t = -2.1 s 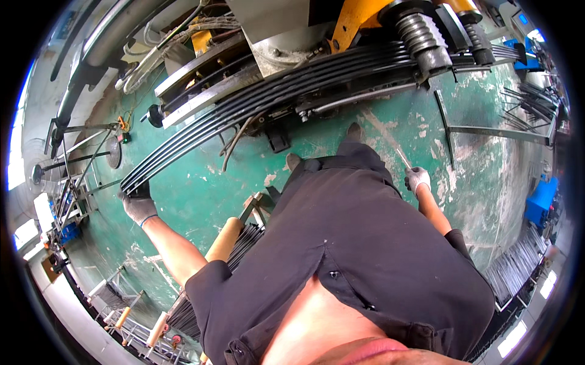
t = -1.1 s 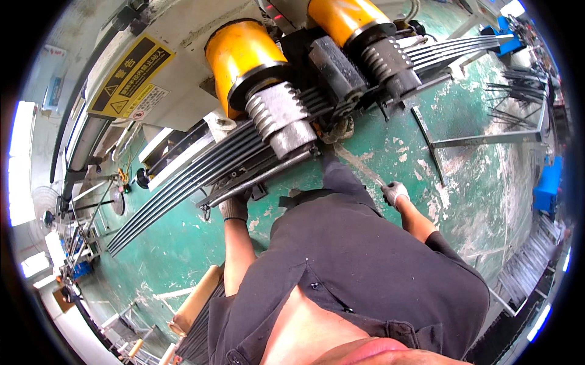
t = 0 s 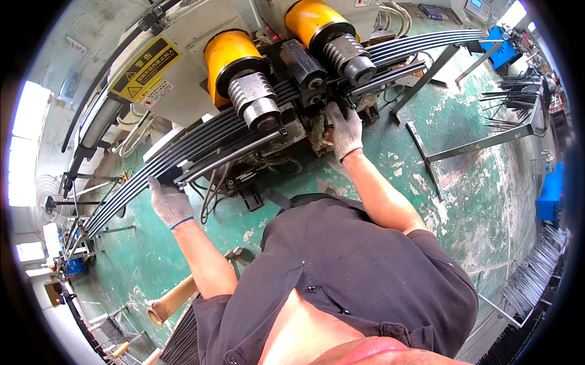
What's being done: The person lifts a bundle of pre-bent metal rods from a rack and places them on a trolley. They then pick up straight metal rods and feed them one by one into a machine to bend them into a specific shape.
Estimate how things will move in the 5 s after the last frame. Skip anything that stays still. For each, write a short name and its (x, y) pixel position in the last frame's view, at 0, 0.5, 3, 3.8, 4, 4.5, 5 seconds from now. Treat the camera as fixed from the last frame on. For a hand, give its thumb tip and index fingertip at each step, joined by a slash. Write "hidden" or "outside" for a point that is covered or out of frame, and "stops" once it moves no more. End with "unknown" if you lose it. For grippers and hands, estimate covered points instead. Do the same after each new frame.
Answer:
bundle of black metal rods: (287, 91) (286, 92) (285, 97) (294, 103) (298, 103) (340, 110) (493, 168)
left hand: (146, 179)/(159, 165) (83, 148)/(79, 138) unknown
right hand: (332, 106)/(331, 99) (326, 81)/(323, 76) (321, 70)/(318, 65) (311, 76)/(308, 71) (309, 77)/(306, 72) (330, 89)/(328, 84) (501, 141)/(496, 142)

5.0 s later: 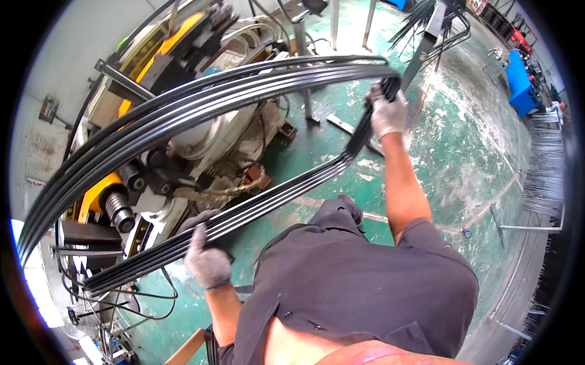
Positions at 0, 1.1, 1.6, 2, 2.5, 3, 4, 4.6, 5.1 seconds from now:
bundle of black metal rods: hidden hidden hidden hidden hidden outside (273, 349) (188, 290) (153, 252)
left hand: (202, 228)/(205, 217) (315, 204)/(310, 201) (305, 350)/(302, 349) (333, 353)/(333, 351) outside outside (259, 360)/(258, 360) (162, 324)/(160, 318) (125, 308)/(126, 302)
right hand: (373, 83)/(372, 88) (385, 132)/(388, 126) (286, 258)/(277, 250) (289, 350)/(275, 349) (285, 353)/(281, 350) (278, 361)/(273, 352) (285, 248)/(285, 246) (228, 201)/(226, 195) (183, 172)/(188, 171)

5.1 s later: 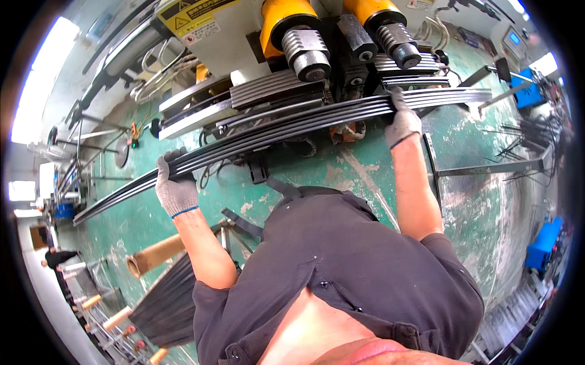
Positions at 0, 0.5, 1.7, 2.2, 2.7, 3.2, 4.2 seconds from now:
bundle of black metal rods: (297, 122) (267, 75) (290, 65) (294, 69) (270, 61) (248, 78) (169, 123)
left hand: (158, 159)/(168, 152) (196, 111)/(208, 104) (171, 119)/(178, 111) (174, 115)/(182, 106) (178, 116)/(187, 107) (201, 109)/(211, 102) (112, 170)/(118, 162)
right hand: (398, 89)/(393, 90) (337, 93)/(338, 88) (333, 63)/(326, 71) (330, 65)/(322, 67) (348, 107)/(346, 111) (366, 139)/(364, 144) (347, 186)/(349, 192)

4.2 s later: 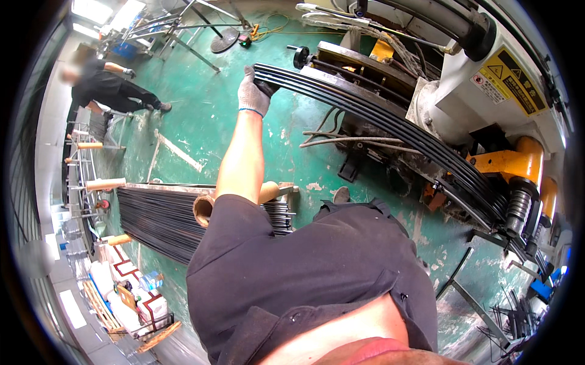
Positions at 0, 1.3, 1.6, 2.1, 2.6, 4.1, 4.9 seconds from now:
bundle of black metal rods: (430, 146) (498, 199) (498, 199) (498, 199) (498, 199) (522, 232) (523, 230)
left hand: (246, 68)/(261, 66) (417, 183)/(415, 185) (405, 195)/(402, 195) (378, 215)/(377, 216) (392, 228)/(390, 225) unknown
right hand: (420, 258)/(418, 262) (449, 204)/(446, 209) (447, 218)/(443, 223) (429, 277)/(426, 283) (432, 274)/(429, 275) (526, 212)/(528, 205) (525, 209)/(527, 204)

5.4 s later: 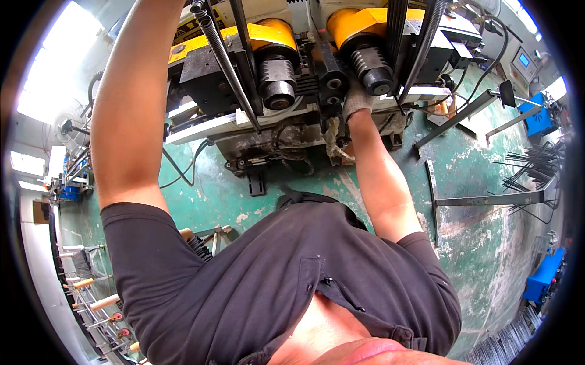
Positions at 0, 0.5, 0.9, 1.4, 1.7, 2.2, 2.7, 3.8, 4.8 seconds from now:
bundle of black metal rods: (309, 84) (314, 92) (306, 93) (302, 95) (297, 98) (314, 120) (412, 183) (482, 190) (509, 190)
left hand: outside outside outside outside outside outside (210, 216)/(208, 202) (392, 265)/(393, 263) (426, 244)/(428, 248)
right hand: (348, 70)/(354, 64) (346, 78)/(348, 69) (343, 84)/(340, 76) (341, 81)/(340, 77) (338, 81)/(339, 79) (356, 98)/(356, 95) (487, 185)/(448, 154) (520, 196)/(514, 192) (531, 216)/(532, 213)

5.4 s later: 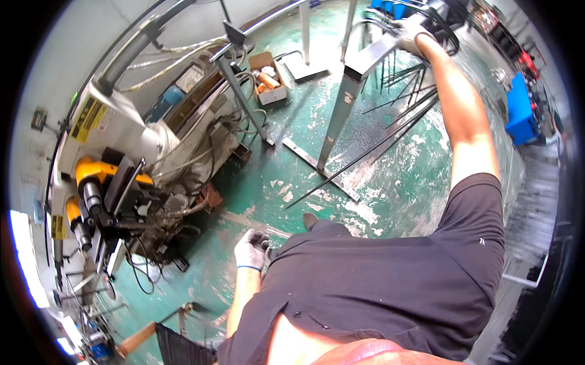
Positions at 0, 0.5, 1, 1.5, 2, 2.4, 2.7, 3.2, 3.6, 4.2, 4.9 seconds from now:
bundle of black metal rods: hidden hidden hidden hidden hidden outside outside outside (208, 354) (169, 349) (117, 316)
left hand: (249, 234)/(253, 235) (235, 260)/(237, 260) (234, 350)/(235, 349) (248, 358)/(248, 356) outside outside outside outside (195, 347)/(196, 347) (144, 361)/(146, 360) (82, 316)/(81, 313)
right hand: (390, 38)/(384, 24) (273, 115)/(274, 106) (200, 300)/(192, 294) (216, 359)/(209, 357) (220, 359)/(219, 356) (215, 363)/(216, 359) (203, 364)/(200, 356) (200, 327)/(195, 319) (204, 281)/(201, 280) (211, 255)/(207, 253) (193, 250)/(190, 247)

